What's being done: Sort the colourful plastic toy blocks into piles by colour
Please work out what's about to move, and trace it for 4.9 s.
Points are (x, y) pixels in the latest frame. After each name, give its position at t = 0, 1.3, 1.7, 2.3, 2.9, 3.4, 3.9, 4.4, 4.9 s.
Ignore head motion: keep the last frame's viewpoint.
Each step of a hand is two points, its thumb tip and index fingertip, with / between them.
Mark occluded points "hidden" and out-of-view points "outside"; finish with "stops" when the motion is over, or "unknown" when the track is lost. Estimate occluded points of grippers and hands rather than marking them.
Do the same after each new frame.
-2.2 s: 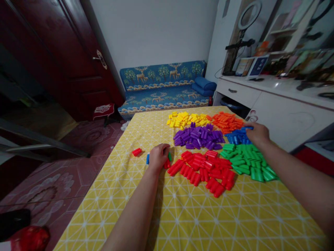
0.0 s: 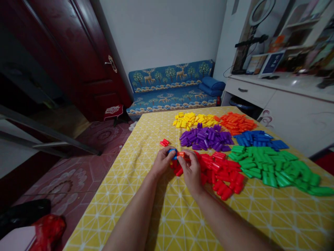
blue toy block: (173, 153) (176, 163) stops
orange toy block: (181, 154) (184, 153) (256, 127) hidden hidden hidden hidden hidden hidden
orange toy block: hidden hidden hidden (205, 158) (224, 126) (198, 123) hidden hidden hidden
left hand: (175, 150)/(176, 153) (174, 151)/(175, 150) (174, 151)/(175, 150) (174, 151)/(175, 150) (173, 151)/(175, 151) (173, 151)/(176, 151) (173, 151)/(175, 150) (167, 148)/(170, 145) (168, 150)/(169, 143)
right hand: (182, 156)/(183, 153) (188, 154)/(188, 149) (254, 127)/(256, 125) (207, 154)/(206, 152) (223, 126)/(223, 124) (198, 122)/(199, 119) unknown

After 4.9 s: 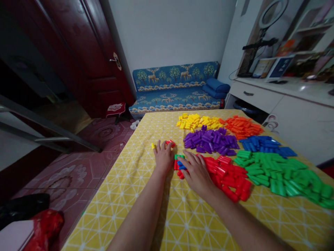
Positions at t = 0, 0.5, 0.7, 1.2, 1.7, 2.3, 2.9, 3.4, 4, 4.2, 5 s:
red toy block: (171, 144) (185, 156) (188, 158) hidden hidden hidden hidden hidden hidden hidden hidden
blue toy block: (181, 165) (181, 165) (181, 165) (181, 165) (181, 165) (181, 165) (181, 165) (181, 165) (181, 165) (181, 165) (179, 180)
yellow toy block: (153, 146) (180, 151) (179, 152) (177, 154) (179, 162) (181, 161) (198, 159) (202, 125) hidden hidden hidden
green toy block: (179, 157) (179, 157) (179, 157) (179, 157) (179, 157) (179, 157) (179, 158) (176, 158) (171, 161) (170, 159) (173, 157)
red toy block: (176, 165) (176, 165) (176, 165) (176, 165) (176, 165) (176, 165) (176, 165) (176, 165) (176, 165) (175, 164) (180, 158)
left hand: (171, 151)/(173, 144) (181, 155)/(183, 156) (185, 159)/(186, 160) (167, 145)/(175, 145) (168, 145)/(178, 143) (172, 148)/(179, 148) (182, 160)/(186, 156) (182, 158)/(181, 160) (170, 145)/(169, 156) (168, 144)/(167, 156) (166, 144)/(170, 151)
right hand: (184, 169)/(177, 159) (189, 163)/(192, 148) (189, 163)/(189, 152) (205, 159)/(202, 160) (183, 166)/(176, 160) (186, 164)/(180, 159) (203, 155)/(202, 158) (202, 125)/(202, 123) (179, 168)/(177, 163) (177, 166)/(175, 162) (181, 186)/(175, 177)

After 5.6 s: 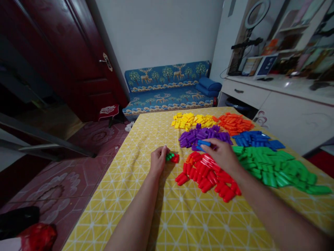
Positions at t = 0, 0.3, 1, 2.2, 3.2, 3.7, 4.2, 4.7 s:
green toy block: (170, 156) (170, 156) (170, 156) (161, 157) (177, 165) (276, 154) hidden hidden
left hand: (166, 146)/(170, 153) (167, 146)/(170, 152) (169, 147)/(171, 152) (158, 144)/(163, 150) (172, 153)/(181, 150) (172, 150)/(179, 150) (180, 157)/(181, 150) (176, 154)/(178, 150)

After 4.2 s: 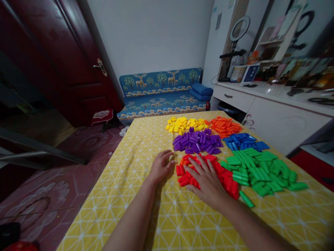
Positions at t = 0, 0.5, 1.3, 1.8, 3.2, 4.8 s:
left hand: (174, 160)/(174, 154) (170, 158)/(172, 154) (171, 158)/(173, 155) (159, 147)/(155, 142) (126, 152)/(119, 150) (136, 156)/(136, 149)

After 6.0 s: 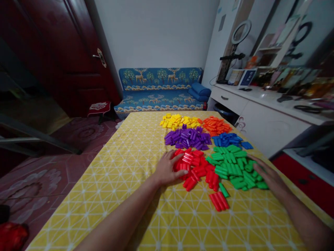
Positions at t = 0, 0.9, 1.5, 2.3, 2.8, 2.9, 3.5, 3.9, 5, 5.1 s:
pile of red blocks: (195, 167) (153, 175) (153, 175) (154, 165) (151, 163) (149, 162) (140, 160) stops
pile of green blocks: (237, 167) (167, 168) (165, 174) (156, 163) (161, 168) (156, 170) (152, 177) stops
pile of blue blocks: (230, 141) (230, 141) (230, 141) (225, 141) (174, 153) (166, 154) (169, 162) stops
pile of purple blocks: (188, 137) (188, 137) (188, 137) (188, 137) (188, 137) (188, 137) (176, 139) (171, 147) (170, 153) (170, 153)
left hand: (188, 175)/(185, 156) (146, 160)/(144, 149) (145, 159)/(146, 151) (142, 159)/(145, 152) (145, 161)/(147, 152) (144, 161)/(146, 152) (143, 159)/(146, 151) (142, 159)/(145, 152) (136, 157)/(140, 151) (136, 157)/(140, 150)
right hand: (255, 165)/(246, 155) (146, 159)/(149, 151) (185, 206)/(188, 180) (230, 140)/(229, 141) (178, 157)/(176, 147) (166, 161)/(166, 147) (180, 139)/(181, 134) (198, 140)/(193, 134) (164, 132)/(165, 134) (162, 131)/(162, 133)

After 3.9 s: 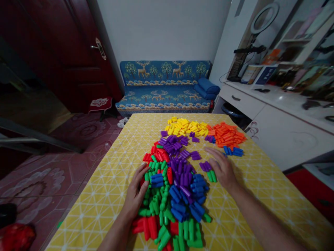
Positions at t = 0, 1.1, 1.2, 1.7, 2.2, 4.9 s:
pile of purple blocks: (179, 164) (176, 165) (176, 165) (170, 169) (174, 171) (174, 171)
pile of orange blocks: (226, 135) (226, 135) (226, 135) (226, 135) (226, 135) (216, 155)
left hand: (147, 181)/(150, 169) (140, 178)/(143, 167) (140, 178)/(143, 167) (137, 178)/(139, 165) (141, 177)/(142, 167) unknown
right hand: (211, 159)/(205, 149) (171, 143)/(171, 144) (168, 142)/(168, 143) (144, 160)/(145, 154) (201, 221)/(207, 189) (208, 144)/(206, 141)

